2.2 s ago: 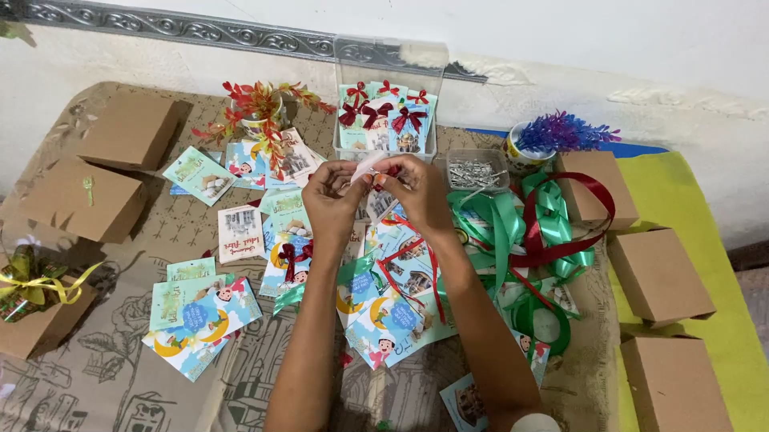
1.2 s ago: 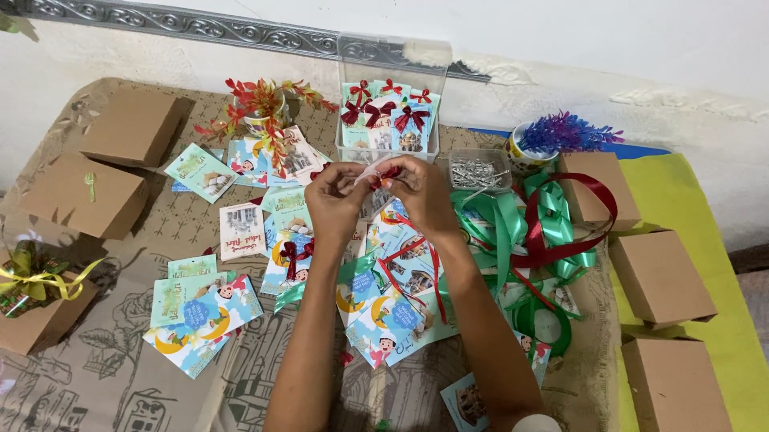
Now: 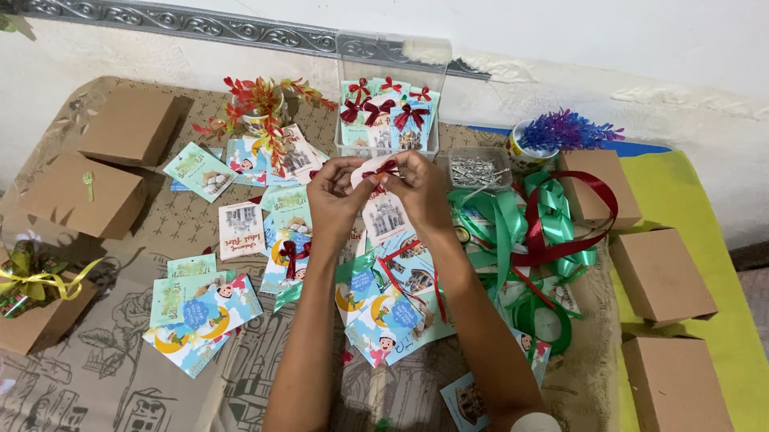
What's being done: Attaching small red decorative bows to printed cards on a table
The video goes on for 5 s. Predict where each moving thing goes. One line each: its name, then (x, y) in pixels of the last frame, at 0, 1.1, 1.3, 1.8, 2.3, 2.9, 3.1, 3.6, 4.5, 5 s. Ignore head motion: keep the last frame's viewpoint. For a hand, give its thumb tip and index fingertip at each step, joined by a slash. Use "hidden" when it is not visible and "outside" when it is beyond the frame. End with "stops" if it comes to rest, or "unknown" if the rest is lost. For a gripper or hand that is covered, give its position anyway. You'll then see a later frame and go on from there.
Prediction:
white printed card with red bow: (382, 202) (377, 205) (372, 205) (374, 210) (372, 206) (368, 204) stops
left hand: (378, 177)/(368, 160) (380, 176)/(368, 163) (376, 176)/(364, 162) (374, 178)/(362, 161) (365, 171)/(347, 159) (360, 172)/(329, 155) (357, 171)/(326, 156) (356, 172)/(329, 163) (349, 173)/(322, 164) (350, 170)/(321, 159)
right hand: (378, 177)/(382, 165) (380, 170)/(390, 157) (376, 174)/(385, 161) (376, 180)/(389, 165) (365, 182)/(366, 173) (370, 176)/(364, 173) (361, 186)/(360, 175) (359, 187)/(366, 182) stops

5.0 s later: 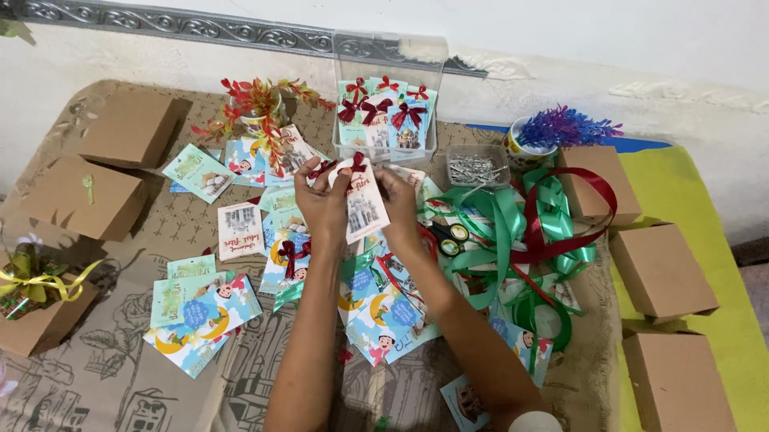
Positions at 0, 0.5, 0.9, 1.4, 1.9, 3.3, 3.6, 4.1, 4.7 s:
white printed card with red bow: (362, 200) (358, 202) (363, 201) (370, 199) (375, 199) (390, 197) (388, 193) (389, 191) (378, 186)
left hand: (348, 171)/(319, 160) (348, 179)/(324, 177) (349, 172)/(318, 162) (354, 172)/(327, 169) (362, 165)/(331, 144) (382, 176)/(359, 144) (383, 175)/(360, 145) (389, 185)/(375, 159) (373, 180)/(356, 163)
right hand: (358, 192)/(360, 184) (358, 195)/(359, 192) (362, 190)/(361, 184) (358, 190)/(362, 189) (399, 168)/(388, 164) (392, 169)/(391, 160) (401, 165)/(401, 159) (402, 166)/(401, 160) (397, 183)/(396, 173)

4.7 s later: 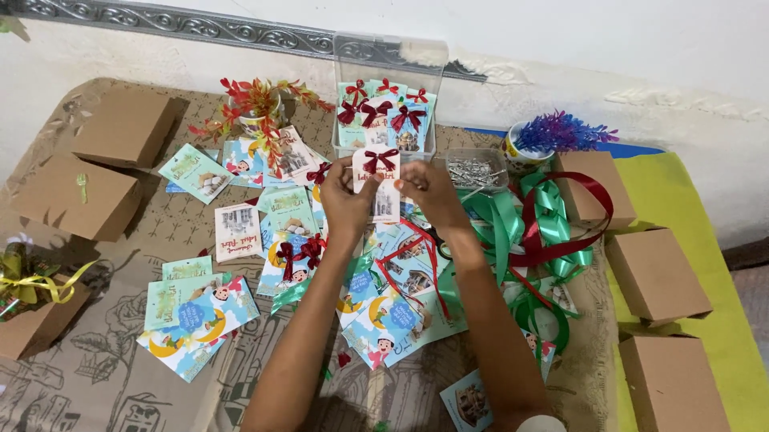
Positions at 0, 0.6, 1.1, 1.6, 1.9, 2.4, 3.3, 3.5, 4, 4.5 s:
white printed card with red bow: (379, 186) (403, 125) (358, 131) (356, 128) (359, 123) (359, 128) stops
left hand: (374, 180)/(357, 162) (382, 191)/(380, 185) (379, 196)/(381, 190) stops
right hand: (398, 184)/(397, 173) (420, 137)/(424, 137) (380, 133)/(375, 134) (357, 135)/(362, 143) (336, 142)/(355, 155) (357, 133)/(361, 135) (378, 117)/(376, 109) (377, 113)/(374, 99) (373, 122)/(356, 111) (380, 118)/(364, 117)

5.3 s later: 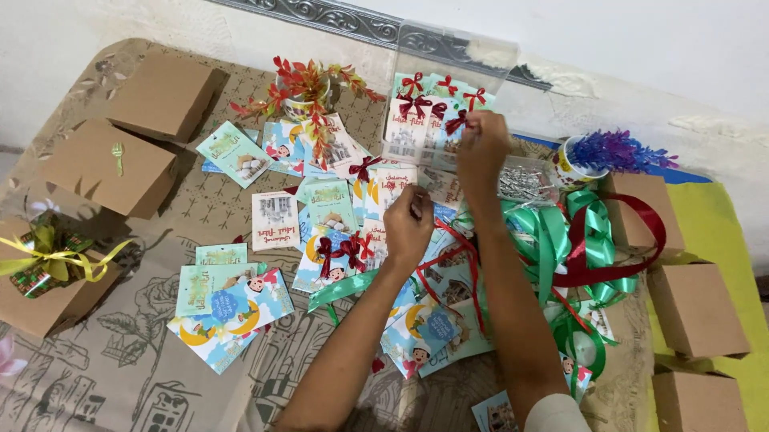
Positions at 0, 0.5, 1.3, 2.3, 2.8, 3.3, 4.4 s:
thin silver twist tie: hidden hidden (525, 153) (448, 177) (447, 176) (436, 178) (452, 180)
left hand: (426, 199)/(429, 194) (430, 203)/(432, 197) (400, 194)/(404, 179) (398, 180)/(392, 173) (401, 190)/(403, 171) (440, 186)/(442, 167) (435, 200)/(445, 195)
right hand: (476, 130)/(468, 116) (508, 177)/(504, 178) (532, 154)/(524, 153) (449, 177)/(443, 173) (451, 175)/(448, 164) (448, 176)/(453, 159) (473, 156)/(460, 156)

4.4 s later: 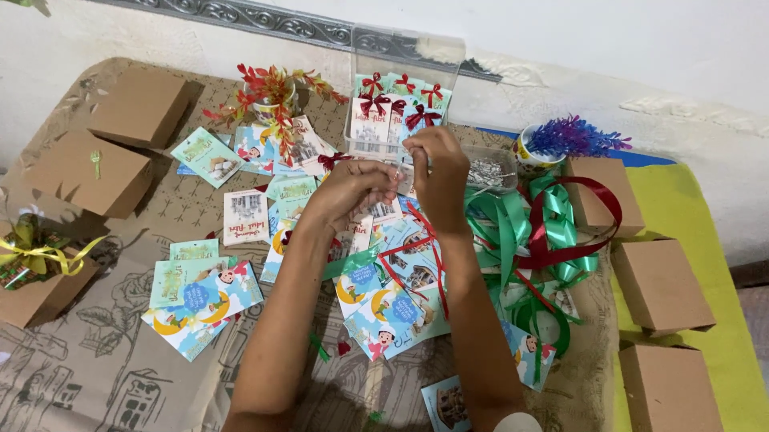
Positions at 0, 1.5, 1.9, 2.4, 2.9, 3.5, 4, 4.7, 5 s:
dark red ribbon bow: (330, 161) (330, 161) (330, 161) (330, 161) (330, 161) (330, 161) (334, 161) (331, 142) (345, 136)
thin silver twist tie: (400, 166) (390, 151) (401, 160) (405, 177) (401, 183) (405, 176) (402, 178) (398, 167) (393, 168)
left hand: (387, 186)/(397, 181) (378, 180)/(384, 172) (383, 186)/(388, 181) (348, 222)/(348, 211) (342, 214)/(343, 206) (370, 184)/(369, 170) (343, 175)/(334, 161) (340, 154)/(336, 146) (355, 148)/(341, 134)
right hand: (416, 142)/(404, 142) (384, 158)/(380, 160) (408, 148)/(401, 152) (411, 159)/(403, 153) (400, 168)/(390, 159) (393, 172)/(396, 173) (401, 177)/(400, 174) (407, 161)/(393, 158) (399, 159)/(403, 150)

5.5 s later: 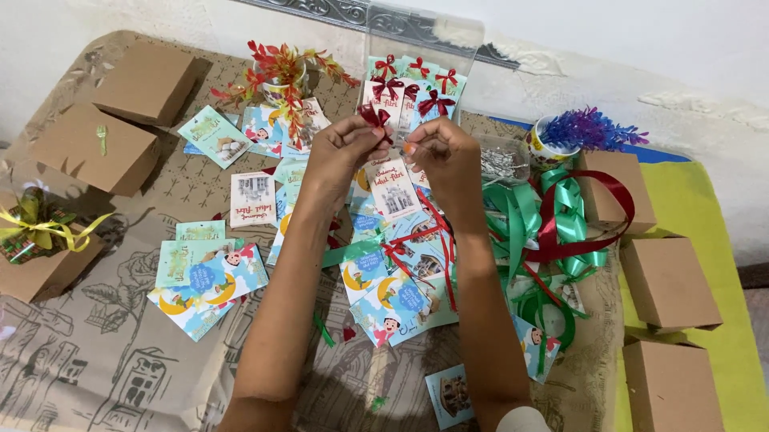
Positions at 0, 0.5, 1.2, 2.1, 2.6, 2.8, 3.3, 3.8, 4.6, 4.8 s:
dark red ribbon bow: (376, 121) (383, 128) (395, 125) (401, 126) (395, 122) (396, 123) (404, 140) (408, 145) (399, 136) (399, 134)
thin silver twist tie: (405, 151) (407, 143) (400, 137) (401, 136) (382, 113) hidden hidden hidden hidden hidden
left hand: (382, 133)/(381, 123) (380, 128)/(374, 128) (391, 136)/(385, 118) (400, 132)/(392, 123) (381, 125)/(376, 118) (385, 126)/(381, 120) (394, 141)/(395, 130) (396, 144)/(382, 137) (389, 136)/(373, 130) (392, 137)/(378, 125)
right hand: (409, 143)/(410, 143) (410, 141)/(410, 139) (404, 137)/(407, 136) (407, 132)/(419, 133) (396, 137)/(408, 133) (398, 136)/(414, 125) (407, 141)/(409, 117) (401, 147)/(393, 129) (399, 140)/(397, 142) (402, 142)/(397, 143)

